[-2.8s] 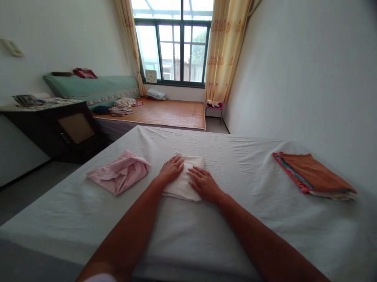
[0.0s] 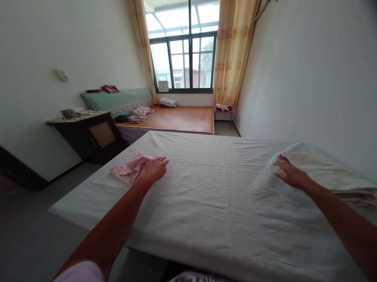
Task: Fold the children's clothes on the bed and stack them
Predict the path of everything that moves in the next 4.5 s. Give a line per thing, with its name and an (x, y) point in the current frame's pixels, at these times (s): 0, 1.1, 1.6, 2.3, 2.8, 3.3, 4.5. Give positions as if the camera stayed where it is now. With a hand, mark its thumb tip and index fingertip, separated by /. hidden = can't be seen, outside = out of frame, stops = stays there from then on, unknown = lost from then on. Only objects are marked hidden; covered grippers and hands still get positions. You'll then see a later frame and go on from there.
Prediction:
light pink shirt: (133, 168) (209, 175) (207, 177) (219, 175) (223, 178) (222, 173) (210, 159)
left hand: (165, 168)/(169, 162) (208, 177)/(211, 174) (201, 166)/(199, 169) (200, 169)/(205, 173) (199, 176)/(200, 176) (187, 143)/(185, 144) (163, 134)/(162, 133)
right hand: (277, 172)/(273, 165) (228, 168)/(230, 161) (229, 167)/(228, 167) (258, 156)/(259, 157) (243, 173)/(241, 165) (252, 165)/(249, 160) (264, 142)/(262, 135)

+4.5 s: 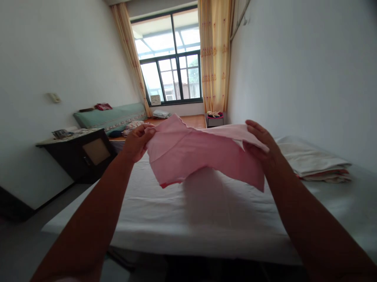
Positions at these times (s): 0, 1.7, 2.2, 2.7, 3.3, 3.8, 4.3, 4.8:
light pink shirt: (200, 150) (200, 166) (202, 165) (203, 164) (202, 164) (203, 168) stops
left hand: (157, 134)/(157, 135) (178, 162)/(177, 168) (178, 167)/(178, 163) (177, 164)/(181, 156) (174, 168)/(179, 165) (176, 173)/(179, 172) stops
right hand: (244, 132)/(242, 128) (237, 167)/(235, 171) (235, 165)/(235, 162) (235, 162)/(234, 161) (236, 163)/(234, 159) (238, 170)/(240, 165) (238, 172)/(241, 170) (198, 163)/(200, 164)

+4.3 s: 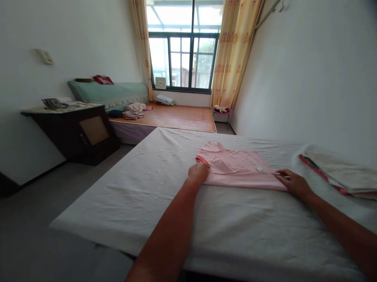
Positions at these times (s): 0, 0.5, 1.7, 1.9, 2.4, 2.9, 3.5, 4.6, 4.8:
left hand: (205, 169)/(209, 167) (206, 171)/(208, 167) (208, 156)/(206, 157) (205, 149)/(203, 146) (217, 142)/(214, 142) (213, 164)/(215, 166) (218, 175)/(220, 170) (209, 165)/(208, 161) (209, 165)/(206, 160)
right hand: (276, 176)/(276, 174) (229, 161)/(231, 162) (255, 152)/(250, 149) (256, 151)/(252, 147) (258, 148)/(256, 147) (271, 169)/(265, 168) (262, 172)/(255, 167) stops

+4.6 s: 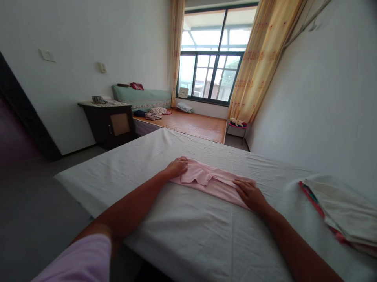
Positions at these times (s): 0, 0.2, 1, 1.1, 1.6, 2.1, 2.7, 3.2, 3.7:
light pink shirt: (212, 182) (211, 183) (216, 181) (216, 181) (217, 182) (218, 180) (215, 180) (194, 174) (191, 172)
left hand: (187, 168)/(189, 164) (187, 167)/(188, 163) (196, 169)/(197, 163) (193, 167)/(193, 161) (193, 167)/(197, 162) (201, 182)/(206, 179) (205, 185)/(211, 185) (187, 154)/(193, 158) (180, 163)/(186, 156)
right hand: (238, 188)/(233, 183) (237, 189)/(233, 183) (236, 183)/(237, 177) (242, 184)/(243, 178) (250, 184)/(254, 180) (253, 186)/(253, 183) (247, 176)/(246, 175) (196, 154)/(196, 153) (201, 174)/(198, 169)

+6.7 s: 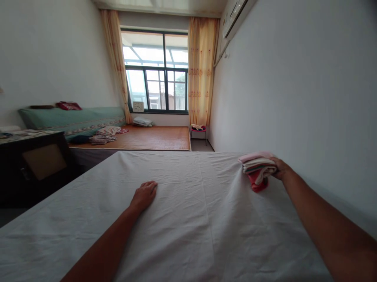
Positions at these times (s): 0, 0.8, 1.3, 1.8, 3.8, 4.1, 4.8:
white garment: (258, 163) (159, 167) (135, 192) (118, 194) stops
light pink shirt: (257, 156) (135, 161) (113, 179) hidden (50, 218) stops
rust orange garment: (257, 169) (166, 178) (147, 185) (136, 179) (136, 179) (140, 183) (147, 180)
green and pink striped garment: hidden (148, 136) (136, 172) (88, 193) (88, 193) (88, 193) hidden
coral red garment: (257, 182) (158, 168) (145, 188) hidden (137, 183) stops
left hand: (155, 188)/(158, 185) (126, 169)/(133, 165) (130, 185)/(131, 186) unknown
right hand: (266, 159)/(260, 161) (159, 152)/(160, 154) (144, 181)/(146, 183) unknown

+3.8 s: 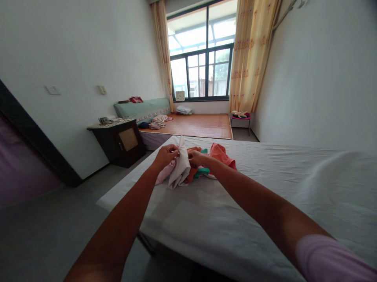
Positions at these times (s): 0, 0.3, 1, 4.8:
white garment: (180, 166) (183, 166) (185, 167) (164, 166)
rust orange garment: (192, 168) (196, 162) (207, 160) (169, 144)
green and pink striped garment: (203, 170) (203, 170) hidden (195, 149)
left hand: (181, 153)/(179, 154) (184, 159)/(182, 160) (175, 141)/(172, 139) (176, 156)/(175, 152)
right hand: (184, 163)/(185, 164) (189, 158)/(190, 158) (203, 133)/(208, 127) (196, 153)/(196, 153)

